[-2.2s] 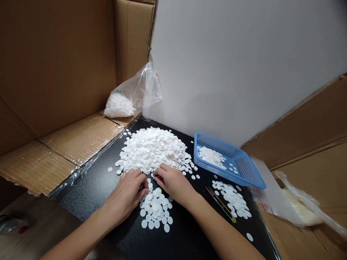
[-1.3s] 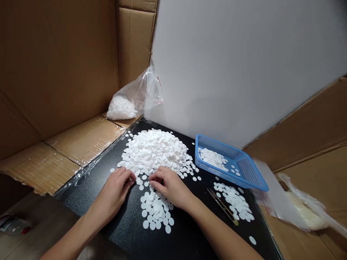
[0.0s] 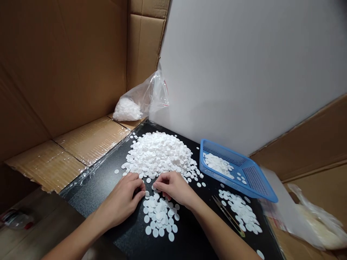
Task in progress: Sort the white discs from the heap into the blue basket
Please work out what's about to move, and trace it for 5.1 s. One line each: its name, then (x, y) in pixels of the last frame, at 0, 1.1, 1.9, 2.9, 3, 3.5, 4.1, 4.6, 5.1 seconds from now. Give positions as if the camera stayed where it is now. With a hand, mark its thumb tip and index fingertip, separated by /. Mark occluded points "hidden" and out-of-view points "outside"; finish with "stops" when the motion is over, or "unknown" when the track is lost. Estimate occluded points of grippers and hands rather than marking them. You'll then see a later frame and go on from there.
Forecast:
left hand: (145, 189)/(144, 195) (143, 181)/(141, 186) (139, 179)/(140, 181) (141, 178)/(144, 181) (141, 180)/(144, 182) (142, 184)/(144, 193) (136, 188)/(145, 194) (143, 180)/(145, 182) (151, 184)/(156, 190)
right hand: (154, 184)/(155, 190) (153, 183)/(150, 185) (154, 188)/(154, 189) (155, 179)/(154, 181) (156, 180)/(156, 182) (155, 182)/(154, 183) (156, 187)/(152, 191) (157, 180)/(157, 184) (175, 190)/(172, 195)

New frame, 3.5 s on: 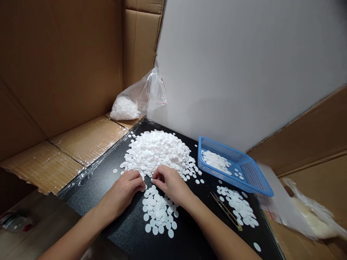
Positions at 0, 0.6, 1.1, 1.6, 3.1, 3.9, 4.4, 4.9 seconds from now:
left hand: (141, 183)/(142, 192) (135, 187)/(144, 193) (141, 179)/(143, 181) (150, 182)/(154, 189) (152, 179)/(158, 175) (151, 180)/(160, 172) (144, 164)/(151, 158) (148, 176)/(159, 176)
right hand: (154, 181)/(152, 181) (154, 186)/(151, 189) (155, 179)/(155, 182) (173, 188)/(171, 193) (168, 191)/(171, 193) (164, 187)/(160, 189) (168, 181)/(161, 181) (167, 181)/(164, 182)

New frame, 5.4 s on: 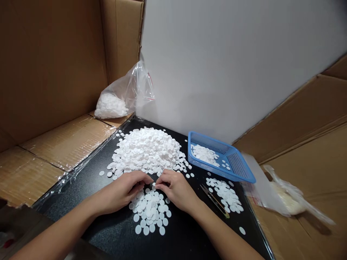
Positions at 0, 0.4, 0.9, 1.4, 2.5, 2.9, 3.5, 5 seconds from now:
left hand: (144, 185)/(153, 187) (143, 187)/(156, 184) (143, 188)/(156, 183) (145, 180)/(154, 178) (161, 171)/(158, 177) (151, 176)/(150, 182) (146, 168)/(149, 174) (148, 175)/(150, 180)
right hand: (157, 185)/(155, 189) (157, 185)/(157, 190) (159, 182)/(158, 186) (168, 181)/(167, 186) (167, 175)/(166, 177) (165, 175)/(165, 178) (165, 176)/(163, 179) (168, 179)/(169, 183)

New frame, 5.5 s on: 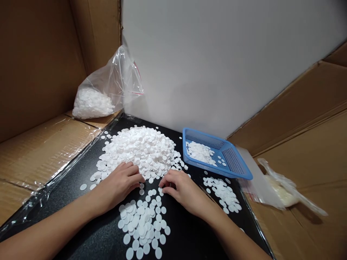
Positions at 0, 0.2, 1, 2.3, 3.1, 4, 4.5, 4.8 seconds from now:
white disc: hidden hidden hidden hidden (148, 177) (150, 193) stops
white disc: (160, 190) (162, 198) hidden hidden hidden hidden hidden hidden
left hand: (140, 181)/(144, 185) (137, 178)/(142, 184) (140, 183)/(141, 188) (144, 182)/(143, 187) (149, 174)/(150, 171) (152, 178)/(148, 183) (157, 194)/(151, 196) (157, 196)/(153, 196)
right hand: (163, 188)/(161, 191) (162, 194)/(162, 197) (153, 182)/(151, 186) (154, 193)/(154, 195) (152, 192)/(143, 194) (150, 193)/(154, 201) (150, 192)/(154, 202) (153, 194)/(155, 204)

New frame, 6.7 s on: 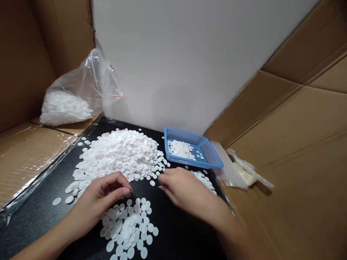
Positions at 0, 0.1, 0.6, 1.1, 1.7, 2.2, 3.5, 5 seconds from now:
white disc: (160, 186) (187, 177) hidden hidden hidden hidden hidden hidden
left hand: (133, 186)/(129, 195) (131, 181)/(127, 187) (120, 182)/(122, 186) (119, 188)/(118, 194) (120, 184)/(119, 194) (120, 186)/(119, 193) (109, 181)/(122, 180) (133, 195)/(134, 196)
right hand: (169, 186)/(168, 193) (195, 181)/(193, 187) (162, 184)/(162, 186) (146, 189)/(146, 194) (150, 186)/(151, 190) (154, 193)/(152, 193) (147, 195)/(143, 197) (148, 187)/(147, 190)

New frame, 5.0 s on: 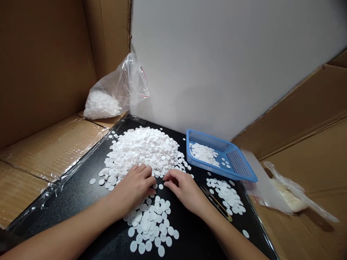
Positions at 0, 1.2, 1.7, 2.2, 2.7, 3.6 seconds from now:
left hand: (151, 187)/(152, 187) (133, 171)/(137, 175) (136, 179)/(137, 180) (145, 185)/(147, 191) (144, 179)/(147, 186) (145, 179)/(150, 182)
right hand: (166, 182)/(165, 185) (163, 184)/(150, 178) (147, 180)/(144, 179) (164, 189)/(159, 193) (157, 192)/(153, 193) (159, 188)/(160, 191)

